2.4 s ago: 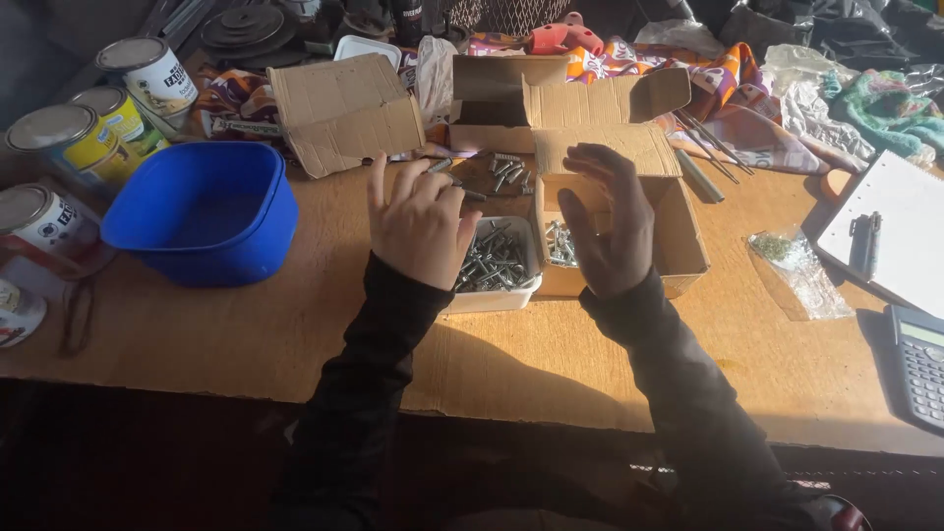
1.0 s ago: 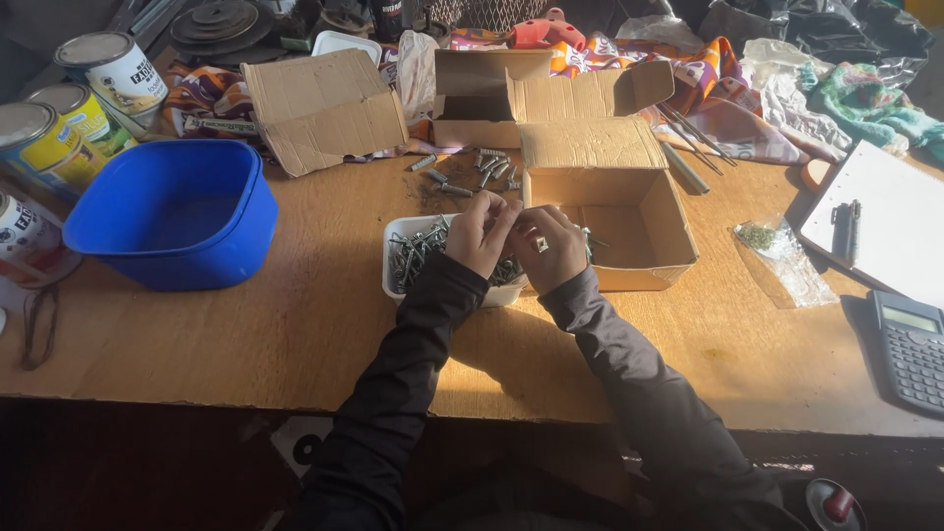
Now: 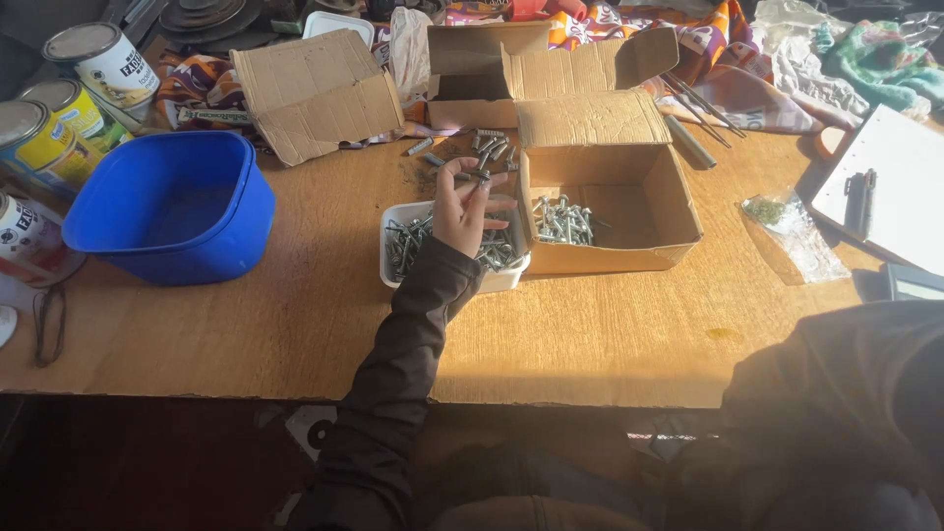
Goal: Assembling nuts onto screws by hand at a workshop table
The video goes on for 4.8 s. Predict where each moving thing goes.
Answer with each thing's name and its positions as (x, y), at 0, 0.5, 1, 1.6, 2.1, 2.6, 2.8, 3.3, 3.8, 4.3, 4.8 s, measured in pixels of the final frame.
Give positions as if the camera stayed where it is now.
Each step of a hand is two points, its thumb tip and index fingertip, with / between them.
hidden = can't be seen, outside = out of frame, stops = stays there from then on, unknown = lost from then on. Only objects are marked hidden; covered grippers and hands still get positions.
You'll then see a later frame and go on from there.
silver screw with nut: (475, 173) (477, 181) (480, 166) (522, 180) (525, 184) hidden hidden hidden hidden hidden hidden
silver screw with nut: hidden hidden hidden hidden hidden hidden hidden hidden (483, 199) (528, 169) (535, 168)
left hand: (483, 188)/(474, 168) (485, 191)/(473, 162) (482, 177)/(471, 164) (521, 191)/(520, 183) (523, 193)/(522, 183) (478, 221)/(472, 208) (479, 222)/(474, 215) (467, 217)/(470, 220) (494, 202)/(493, 187) (540, 203)/(539, 194) (544, 196)/(554, 198)

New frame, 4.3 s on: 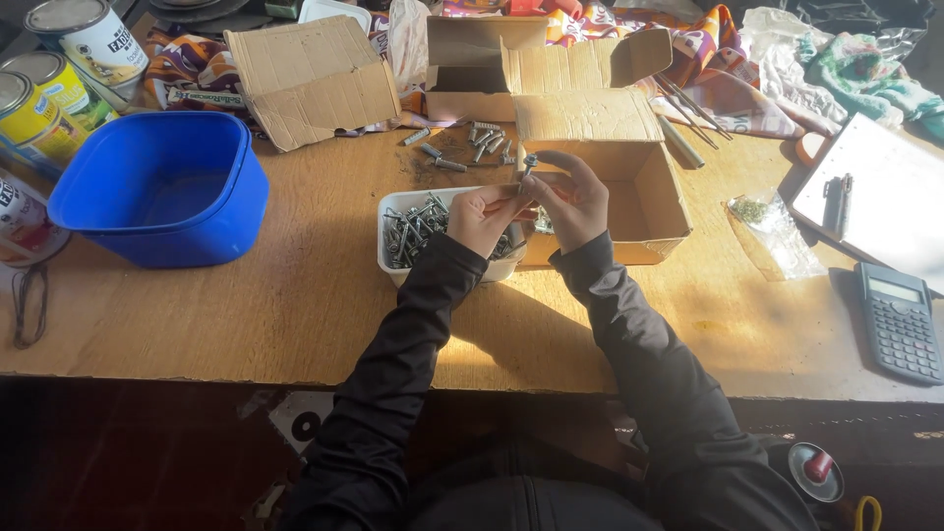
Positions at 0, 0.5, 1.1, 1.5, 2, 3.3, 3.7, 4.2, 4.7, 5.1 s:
silver screw with nut: hidden hidden hidden hidden hidden (478, 169) (515, 167) (521, 173) (524, 171) (530, 173)
left hand: (537, 200)/(537, 191) (542, 194)/(551, 196) (532, 194)/(538, 192) (532, 197)/(531, 195) (538, 199)/(545, 198) (480, 176)/(476, 174) (515, 195)/(514, 190) (528, 198)/(516, 192) (536, 197)/(535, 196) (534, 197)/(542, 207)
right hand: (522, 178)/(539, 151) (519, 177)/(533, 157) (525, 177)/(522, 177) (526, 176)/(519, 175) (536, 168)/(525, 169) (522, 182)/(525, 180) (523, 175)/(517, 169) (519, 179)/(519, 171) stops

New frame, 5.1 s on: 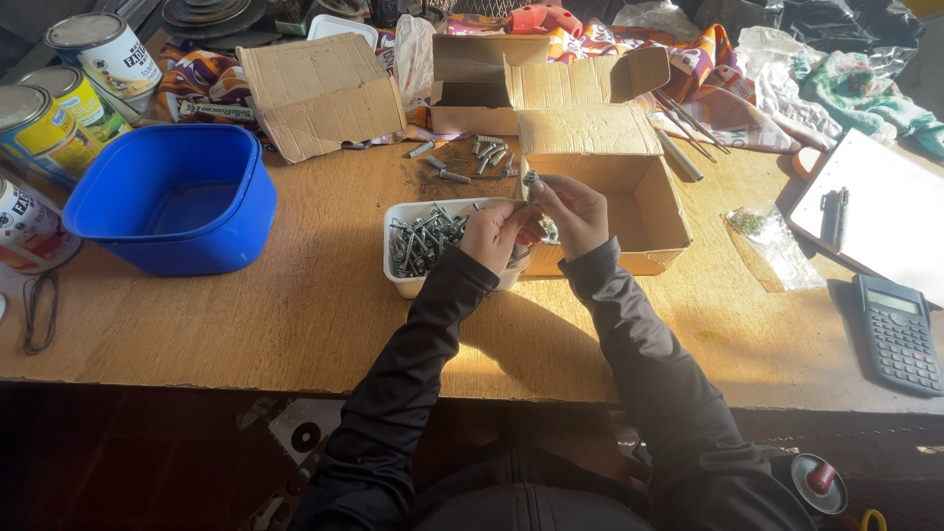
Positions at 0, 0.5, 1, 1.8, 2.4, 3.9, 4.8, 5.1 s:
silver screw with nut: hidden hidden hidden (512, 182) (533, 187) hidden hidden hidden
left hand: (535, 207)/(543, 216) (534, 210)/(544, 214) (481, 214)/(473, 214) (501, 194)/(493, 179) (532, 217)/(529, 207) (487, 203)/(479, 205) (526, 215)/(523, 205) (529, 220)/(525, 212)
right hand: (529, 185)/(526, 181) (531, 183)/(525, 183) (571, 186)/(580, 181) (515, 191)/(512, 181) (519, 187)/(516, 181) (554, 201)/(560, 211) (519, 189)/(517, 180) (520, 190)/(518, 183)

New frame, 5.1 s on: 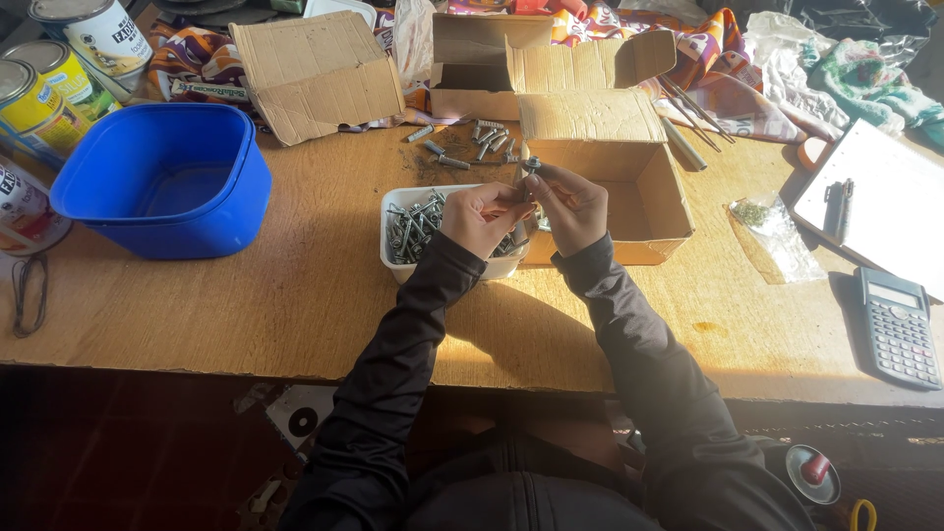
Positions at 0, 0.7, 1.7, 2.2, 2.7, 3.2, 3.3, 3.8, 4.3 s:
left hand: (533, 206)/(530, 198) (503, 212)/(472, 216) (535, 203)/(527, 203) (535, 200)/(536, 208) (529, 196)/(536, 204) (528, 189)/(531, 204) (527, 189)/(528, 209) (531, 193)/(541, 207) (464, 193)/(454, 184)
right hand: (526, 175)/(524, 168) (551, 180)/(562, 169) (529, 174)/(528, 162) (535, 171)/(526, 162) (535, 172)/(518, 159) (525, 181)/(513, 178) (524, 182)/(512, 181) (520, 186)/(522, 191) (570, 186)/(588, 178)

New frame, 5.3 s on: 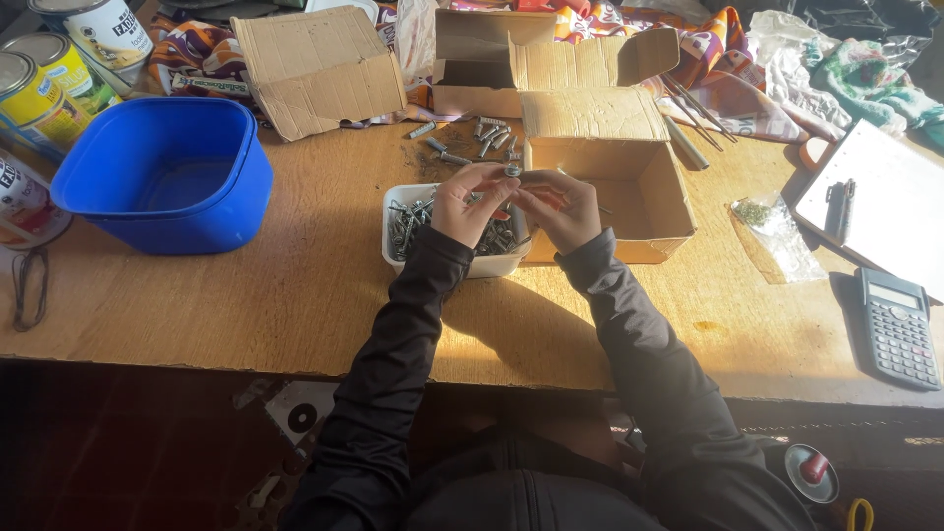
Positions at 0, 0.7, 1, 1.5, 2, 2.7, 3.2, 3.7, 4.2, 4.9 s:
silver screw with nut: (510, 173) (538, 168) (537, 168) hidden hidden hidden hidden hidden hidden hidden
left hand: (518, 182)/(515, 171) (538, 199)/(543, 202) (537, 200)/(544, 200) (464, 186)/(457, 180) (464, 206)/(456, 199) (537, 200)/(532, 195) (537, 202)/(534, 202) (544, 205)/(545, 209) (544, 208)/(542, 198) (454, 209)/(436, 207)
right hand: (507, 193)/(511, 181) (533, 172)/(529, 162) (536, 171)/(529, 162) (556, 176)/(575, 187) (535, 181)/(550, 187) (524, 178)/(525, 173) (535, 173)/(537, 166) (539, 172)/(534, 166) (533, 180)/(537, 187) (554, 175)/(566, 187)

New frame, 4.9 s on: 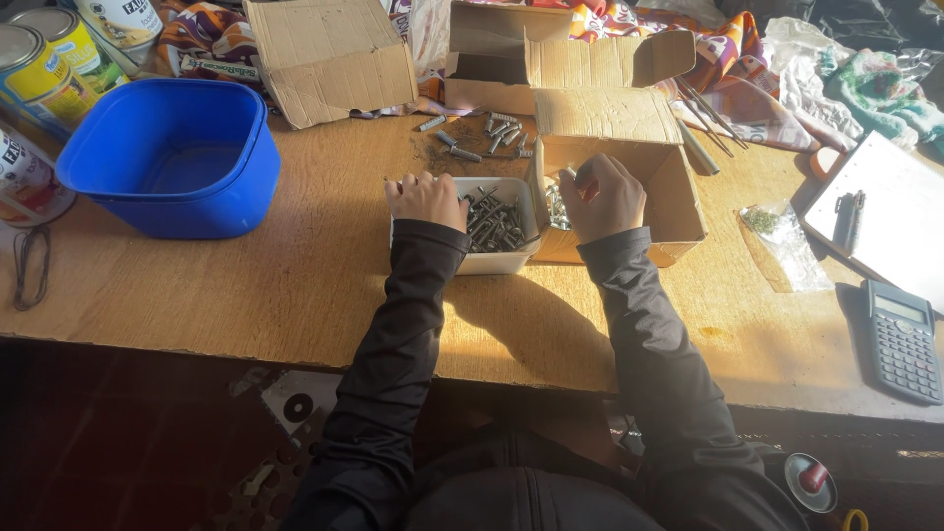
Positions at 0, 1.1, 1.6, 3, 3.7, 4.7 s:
left hand: (463, 204)/(446, 201) (533, 191)/(524, 166) (548, 197)/(552, 202) (551, 200)/(556, 206) (501, 191)/(485, 182) (474, 186)/(462, 191)
right hand: (568, 174)/(579, 186) (529, 185)/(532, 179) (539, 173)/(540, 170) (545, 184)/(545, 170) (576, 156)/(591, 168) (495, 207)/(503, 189)

